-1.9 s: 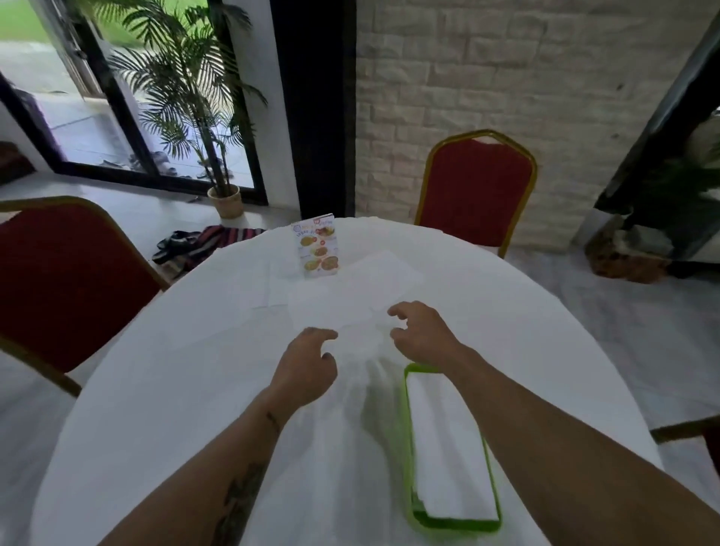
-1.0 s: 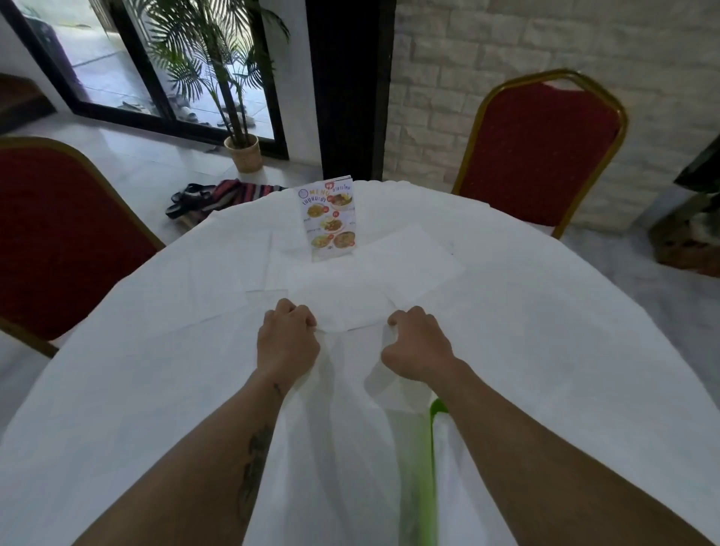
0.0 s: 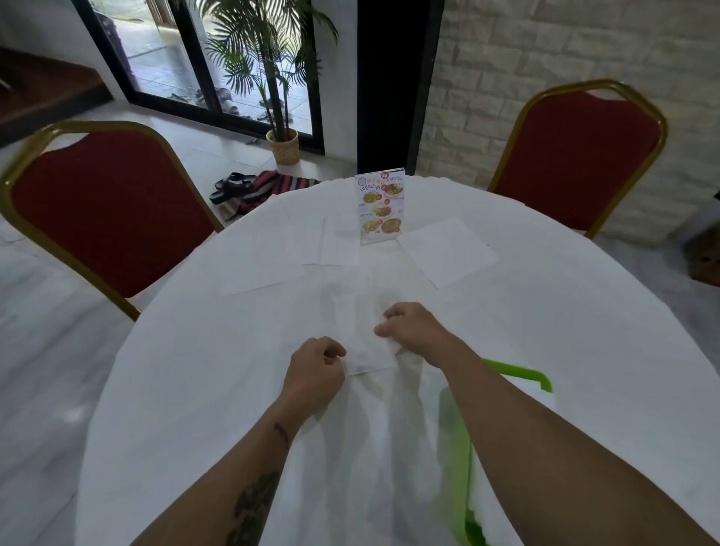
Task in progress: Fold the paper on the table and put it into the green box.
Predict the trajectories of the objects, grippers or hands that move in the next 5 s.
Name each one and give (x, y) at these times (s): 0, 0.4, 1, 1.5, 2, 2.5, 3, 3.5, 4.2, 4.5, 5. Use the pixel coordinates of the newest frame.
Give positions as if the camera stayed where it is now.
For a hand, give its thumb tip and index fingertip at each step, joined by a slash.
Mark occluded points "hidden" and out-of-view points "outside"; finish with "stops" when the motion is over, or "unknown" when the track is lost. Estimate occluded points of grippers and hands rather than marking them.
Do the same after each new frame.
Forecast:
white paper napkin: (364, 333) (360, 329) (382, 331) (497, 403) (491, 408) (488, 412) (487, 442) stops
white paper napkin: (448, 251) (448, 251) (448, 251) (448, 251) (448, 251) (448, 251) (448, 251) (448, 247) (434, 265) (435, 265) (434, 276)
left hand: (333, 359)/(346, 355) (330, 374)/(340, 340) (340, 376)/(353, 338) (413, 425)/(430, 374) (453, 513)/(480, 450) (463, 483)/(492, 442) (434, 310)/(438, 284) (428, 302)/(437, 268) (423, 298)/(408, 259) (423, 300)/(423, 273) (417, 318)/(417, 287)
right hand: (375, 328)/(379, 325) (380, 340)/(391, 334) (398, 338)/(397, 346) (548, 461)/(529, 449) (560, 509)/(555, 475) (533, 480)/(525, 450) (503, 298)/(501, 276) (485, 261)/(498, 245) (461, 284)/(450, 262) (450, 270)/(454, 271) (446, 276)/(442, 278)

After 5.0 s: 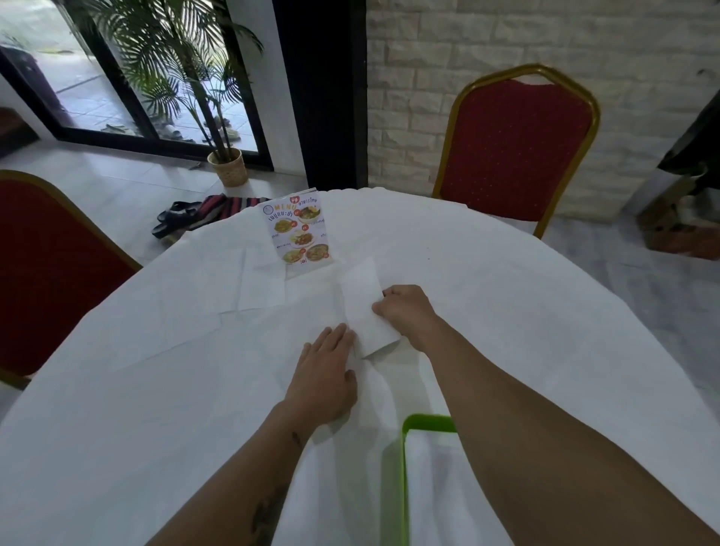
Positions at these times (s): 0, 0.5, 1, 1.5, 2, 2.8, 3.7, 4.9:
white paper napkin: (368, 306) (404, 363) (445, 527) outside outside outside stops
white paper napkin: (169, 321) (169, 321) (169, 321) (169, 321) (169, 321) (169, 321) (165, 360) (203, 508)
left hand: (350, 362)/(348, 323) (334, 413)/(329, 356) outside/(357, 493) outside/(412, 527) outside/(440, 545) (147, 447)/(167, 412) (137, 433)/(150, 382) outside/(158, 493)
right hand: (377, 307)/(376, 309) (429, 375)/(416, 365) outside outside/(505, 545) outside (208, 465)/(228, 414) (227, 446)/(260, 404) outside/(225, 504)

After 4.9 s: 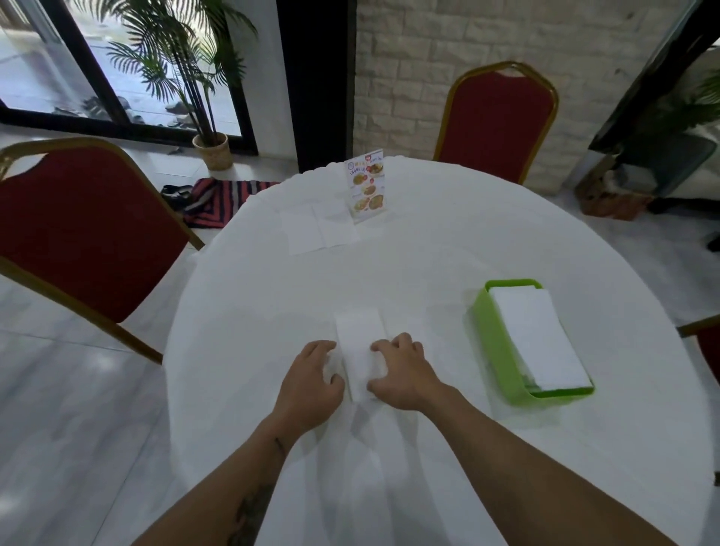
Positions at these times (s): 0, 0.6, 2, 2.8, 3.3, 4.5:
white paper napkin: (362, 351) (364, 349) (533, 333) (540, 336) stops
white paper napkin: (321, 227) (321, 227) (321, 227) (321, 227) (326, 244) (374, 378)
left hand: (337, 375)/(335, 342) (344, 394)/(349, 352) (528, 368)/(521, 336) (318, 267)/(316, 248) (319, 277)/(312, 255) (362, 402)/(362, 376)
right hand: (372, 384)/(374, 348) (385, 357)/(380, 363) (567, 351)/(562, 338) (364, 281)/(365, 266) (361, 284)/(368, 268) (415, 400)/(397, 374)

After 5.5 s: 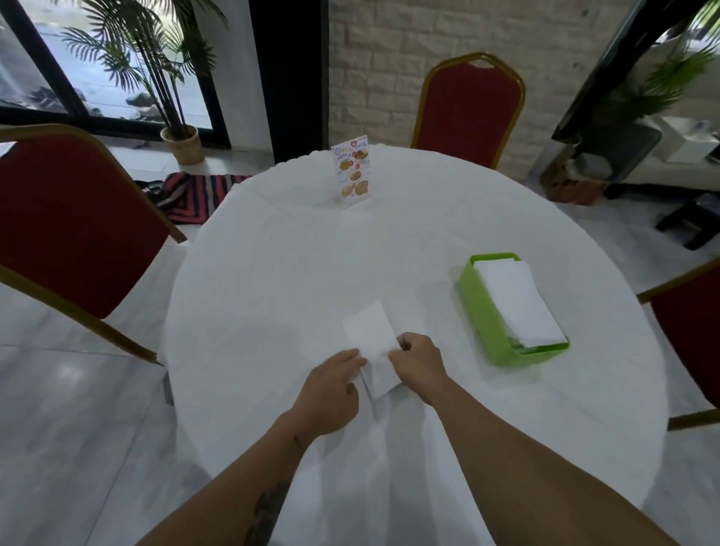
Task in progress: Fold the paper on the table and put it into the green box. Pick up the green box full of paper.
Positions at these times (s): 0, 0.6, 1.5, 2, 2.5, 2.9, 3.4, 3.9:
green plastic box: (512, 312) (512, 312) (512, 312) (512, 312) (512, 307) (516, 305) (621, 306) (642, 315)
white paper napkin: (375, 348) (474, 267) (525, 299) (523, 301) (514, 301) (519, 299) (624, 298) (643, 310)
left hand: (346, 381)/(363, 352) (413, 293)/(432, 274) (540, 334)/(520, 301) (515, 311)/(517, 293) (518, 305)/(495, 274) (524, 306)/(503, 274) (633, 307)/(606, 271) (638, 300)/(609, 273)
right hand: (398, 357)/(394, 361) (504, 280)/(492, 277) (555, 321)/(542, 297) (560, 304)/(541, 290) (539, 309)/(539, 283) (546, 312)/(535, 286) (658, 314)/(638, 289) (690, 303)/(677, 281)

